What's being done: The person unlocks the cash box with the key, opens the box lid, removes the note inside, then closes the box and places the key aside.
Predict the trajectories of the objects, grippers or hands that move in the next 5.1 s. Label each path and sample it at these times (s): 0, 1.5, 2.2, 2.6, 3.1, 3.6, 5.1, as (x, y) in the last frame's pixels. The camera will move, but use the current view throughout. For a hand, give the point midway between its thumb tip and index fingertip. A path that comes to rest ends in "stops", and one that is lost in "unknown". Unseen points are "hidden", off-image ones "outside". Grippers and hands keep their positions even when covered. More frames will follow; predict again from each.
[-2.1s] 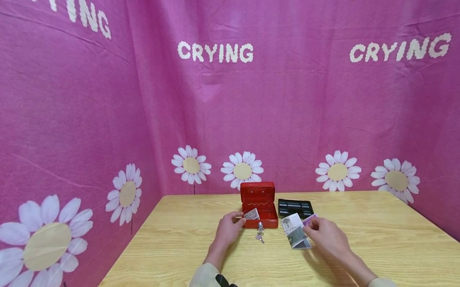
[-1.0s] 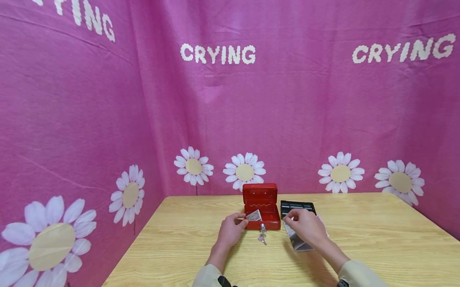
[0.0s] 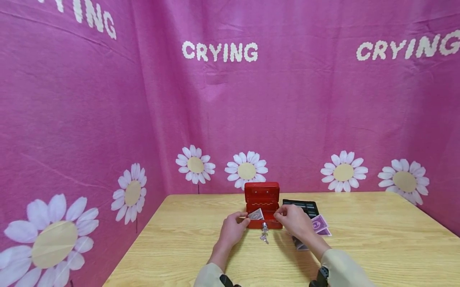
folded brown banknote: (257, 214) (257, 214) (256, 215) (255, 214) (256, 213) (257, 209) (290, 206)
right hand: (277, 212) (269, 213) (264, 212) (264, 212) (265, 210) (266, 206) (302, 206)

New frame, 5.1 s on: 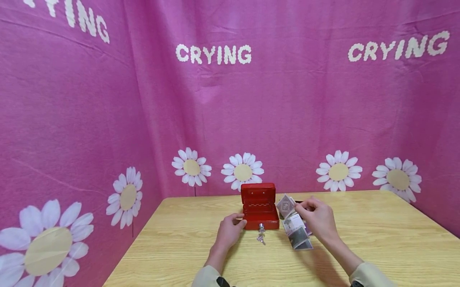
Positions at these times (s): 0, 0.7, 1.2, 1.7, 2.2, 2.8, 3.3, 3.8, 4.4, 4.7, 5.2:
folded brown banknote: (286, 206) (300, 212) (311, 218) (319, 228) (322, 235) (322, 239) stops
right hand: (298, 206) (312, 212) (322, 214) (329, 223) (331, 229) (332, 233) (336, 233) (331, 237) (335, 234) (330, 227) (317, 215)

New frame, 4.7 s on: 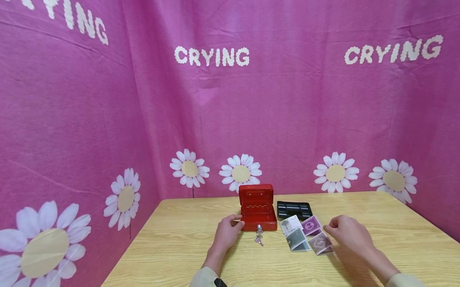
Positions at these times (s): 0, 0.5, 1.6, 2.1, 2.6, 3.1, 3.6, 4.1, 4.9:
right hand: (328, 228) (315, 216) (308, 207) stops

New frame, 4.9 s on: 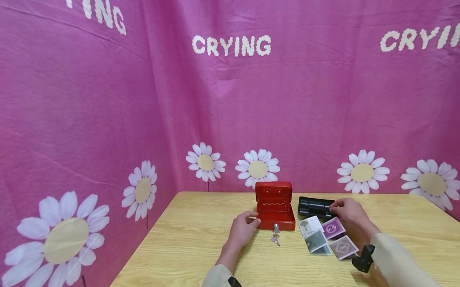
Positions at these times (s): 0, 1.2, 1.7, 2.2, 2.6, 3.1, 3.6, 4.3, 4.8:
black plastic coin tray: (317, 207) (318, 205) (315, 205) (309, 208) (299, 207) (283, 207) (276, 209) stops
right hand: (330, 206) (330, 201) (327, 200) (320, 200) (311, 200) (295, 200) (289, 202) (288, 205) (289, 206)

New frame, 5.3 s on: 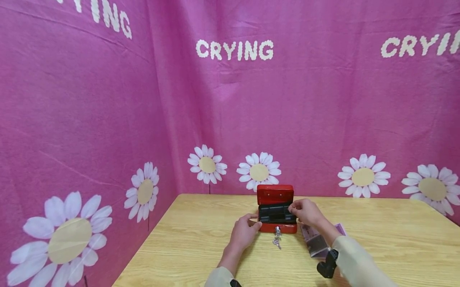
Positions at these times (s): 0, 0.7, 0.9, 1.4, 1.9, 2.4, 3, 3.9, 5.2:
left hand: (262, 216) (262, 217) (263, 217) (259, 206) (259, 195) (260, 190) (262, 190) (262, 198) (263, 220)
right hand: (291, 208) (290, 212) (290, 210) (291, 203) (296, 195) (297, 188) (292, 190) (293, 198) (295, 220)

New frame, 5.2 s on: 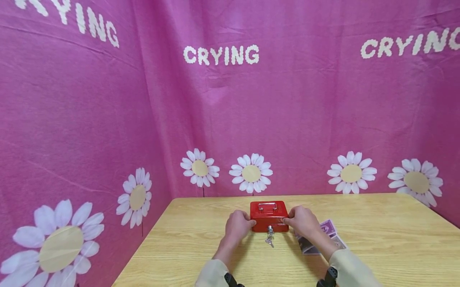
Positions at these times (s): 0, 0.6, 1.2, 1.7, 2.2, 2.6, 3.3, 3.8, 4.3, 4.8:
right hand: (286, 218) (287, 218) (278, 226) (272, 230) stops

